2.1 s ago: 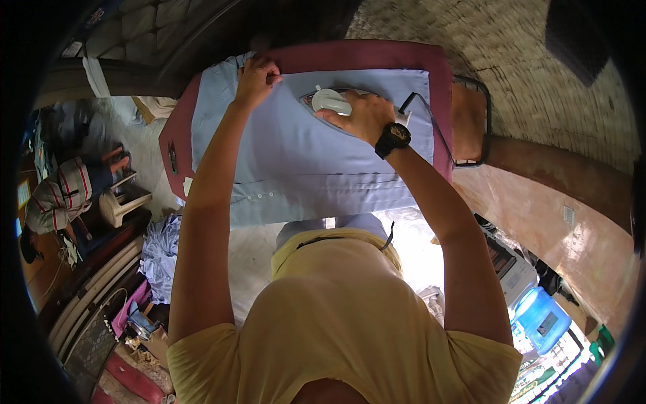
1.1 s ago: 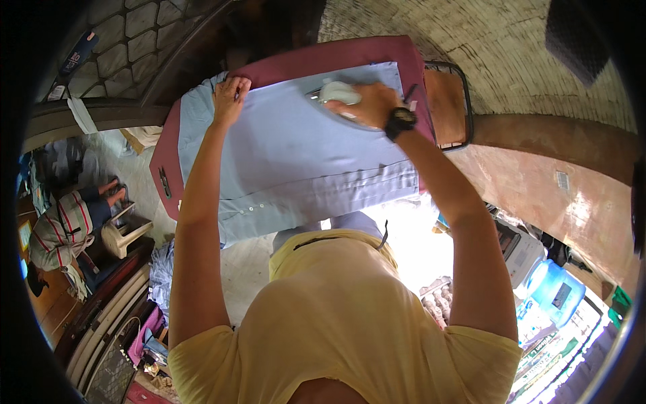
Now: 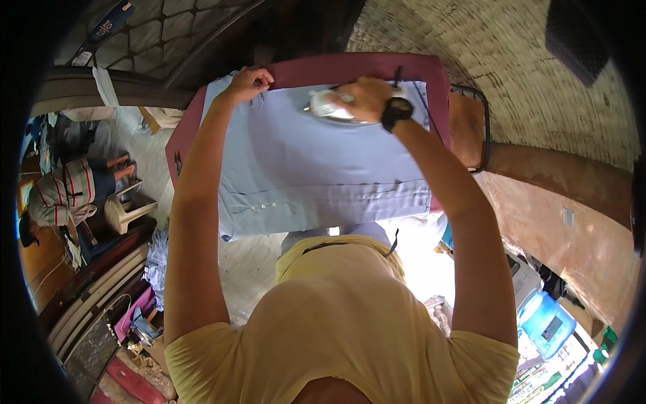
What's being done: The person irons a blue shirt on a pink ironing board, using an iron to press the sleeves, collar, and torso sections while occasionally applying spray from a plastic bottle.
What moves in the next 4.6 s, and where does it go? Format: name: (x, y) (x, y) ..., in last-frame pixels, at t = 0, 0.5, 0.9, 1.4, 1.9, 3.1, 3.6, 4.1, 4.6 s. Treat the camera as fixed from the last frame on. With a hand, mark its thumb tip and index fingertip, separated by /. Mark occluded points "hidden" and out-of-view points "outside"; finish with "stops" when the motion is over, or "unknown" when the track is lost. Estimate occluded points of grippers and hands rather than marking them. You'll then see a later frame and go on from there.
white electric iron: (345, 106) (356, 110) (431, 130) (427, 154) (428, 118) (275, 121) (219, 146) (234, 172) (257, 184)
light blue buttoned shirt: (308, 160) (309, 158) (338, 155) (345, 155) (334, 149) (290, 168) (286, 173) (299, 187) (296, 146)
left hand: (267, 83)/(270, 81) (259, 77)/(258, 75) (342, 71)/(338, 60) (420, 87)/(413, 78) (372, 57)/(368, 54) (215, 137)/(206, 135) (188, 157)/(187, 155) (212, 171)/(207, 172) (212, 171)/(207, 171)
right hand: (329, 99)/(344, 94) (333, 115)/(352, 105) (423, 121)/(436, 125) (420, 149)/(437, 153) (421, 104)/(440, 116) (264, 141)/(272, 115) (209, 161)/(221, 136) (229, 189)/(236, 165) (246, 200)/(255, 178)

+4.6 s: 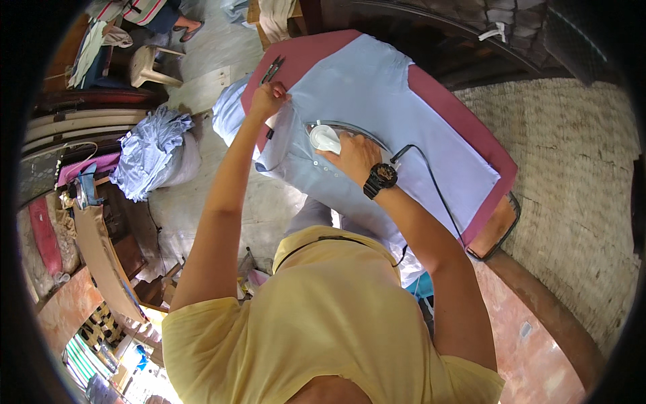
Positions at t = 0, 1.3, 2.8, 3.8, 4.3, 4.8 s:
white electric iron: (341, 145) (460, 225) (471, 178) (499, 248) (492, 233) (496, 240)
light blue buttoned shirt: (384, 141) (407, 166) (389, 162) (409, 170) (409, 170) (389, 161)
left hand: (288, 97)/(283, 93) (368, 77)/(368, 60) (402, 84)/(399, 78) (417, 177)/(422, 168) (393, 227)/(396, 221) (378, 241)/(373, 237)
right hand: (320, 150)/(341, 138) (441, 222)/(456, 216) (458, 176)/(469, 164) (513, 233)/(509, 240) (506, 221)/(506, 229) (482, 167)/(490, 159)

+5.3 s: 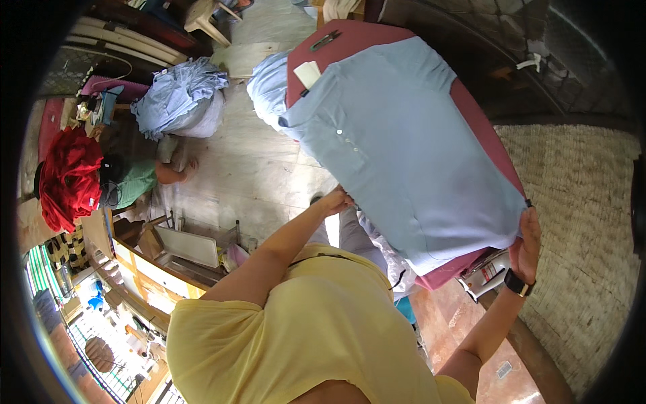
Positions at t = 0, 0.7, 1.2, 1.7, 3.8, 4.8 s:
light blue buttoned shirt: (404, 151) (353, 182) (338, 290) (397, 359) (406, 183) (403, 159)
left hand: (350, 202)/(356, 183) (347, 196)/(362, 205) (282, 166)/(306, 170) (188, 81)/(221, 54) (395, 66)/(391, 43) (383, 74)/(379, 60)
right hand: (525, 216)/(520, 206) (598, 280)/(609, 219) unknown

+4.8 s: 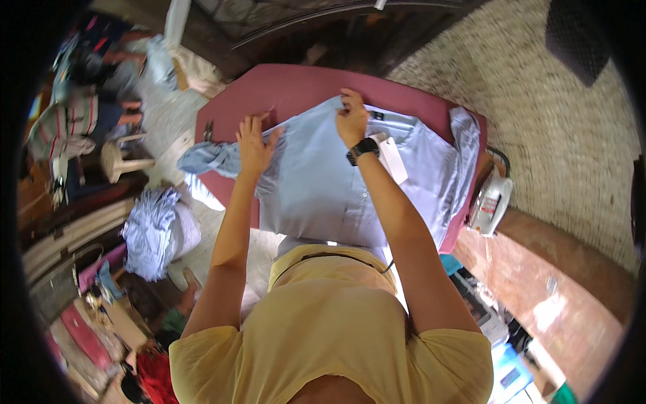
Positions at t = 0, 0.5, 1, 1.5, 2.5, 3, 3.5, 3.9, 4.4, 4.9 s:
light blue buttoned shirt: (343, 182) (356, 182) (372, 191) (376, 190) (363, 180) (375, 189) (366, 188) stops
paper hang tags: (392, 159) (392, 159) (392, 159) (392, 159) (392, 159) (398, 156) (424, 139) (457, 111) stops
left hand: (272, 126)/(259, 117) (295, 112)/(288, 102) (409, 125)/(409, 110) (379, 92)/(380, 84) (334, 101)/(325, 92) (387, 150)/(370, 136) (368, 116)/(365, 115) (330, 82)/(329, 80) (318, 103)/(313, 95) (410, 128)/(421, 119)
right hand: (341, 112)/(342, 92) (445, 121)/(466, 123) (453, 148)/(464, 144) (427, 142)/(429, 134) (359, 118)/(361, 102) (419, 151)/(421, 140) (414, 123)/(418, 122) (419, 124)/(425, 119) (364, 135)/(366, 127) (422, 125)/(427, 123)

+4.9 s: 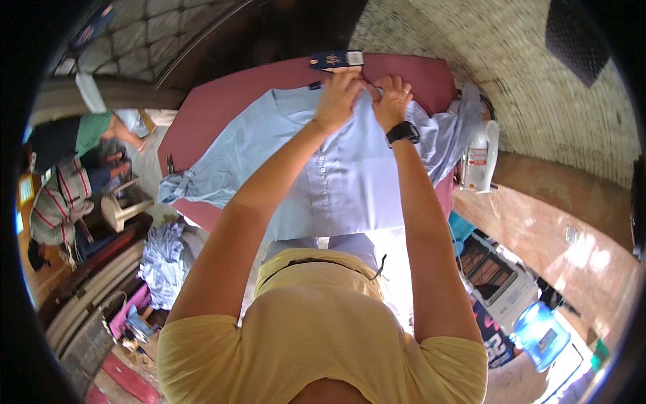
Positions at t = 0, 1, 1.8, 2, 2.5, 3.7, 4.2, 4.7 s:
white electric iron: (479, 157) (500, 169) (375, 123) (370, 124) (373, 133) stops
left hand: (357, 97)/(365, 82) (362, 93)/(361, 81) (334, 125)/(325, 121) (334, 124)/(324, 122) (334, 125)/(324, 122) (330, 122)/(321, 120) stops
right hand: (372, 89)/(377, 84) (498, 141)/(514, 142) (361, 117)/(381, 96) (356, 121)/(377, 98) (359, 128)/(378, 106) (359, 136)/(378, 111) (357, 136)/(377, 117) (354, 134)/(372, 114)

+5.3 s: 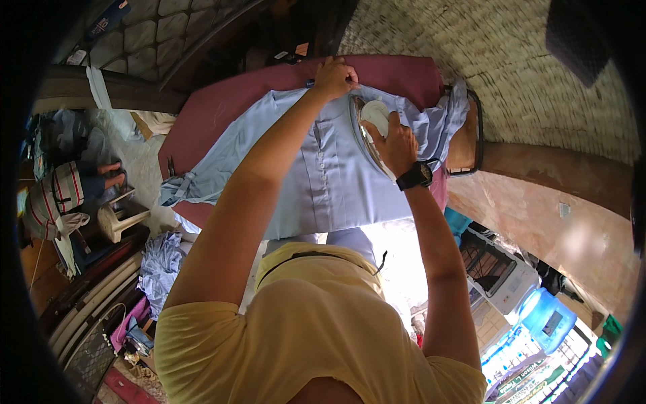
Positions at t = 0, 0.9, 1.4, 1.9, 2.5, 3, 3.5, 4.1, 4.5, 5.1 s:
white electric iron: (378, 133) (368, 126) (358, 130) (357, 124) (317, 127) (306, 116) (300, 113) stops
light blue buttoned shirt: (323, 167) (324, 167) (322, 169) (319, 169) (312, 168) (313, 170) (309, 167) stops
left hand: (355, 85)/(352, 79) (322, 124)/(318, 123) (295, 122)/(295, 114) (304, 122)/(297, 114) (273, 94)/(266, 92) (272, 90)/(267, 89) (252, 108)/(246, 102) (269, 91)/(268, 89) stops
right hand: (364, 124)/(388, 125) (353, 133)/(369, 116) (343, 138)/(356, 118) (340, 132)/(358, 116) (301, 134)/(323, 117) (287, 119)/(310, 109) (279, 114)/(302, 100) (282, 112)/(314, 102) stops

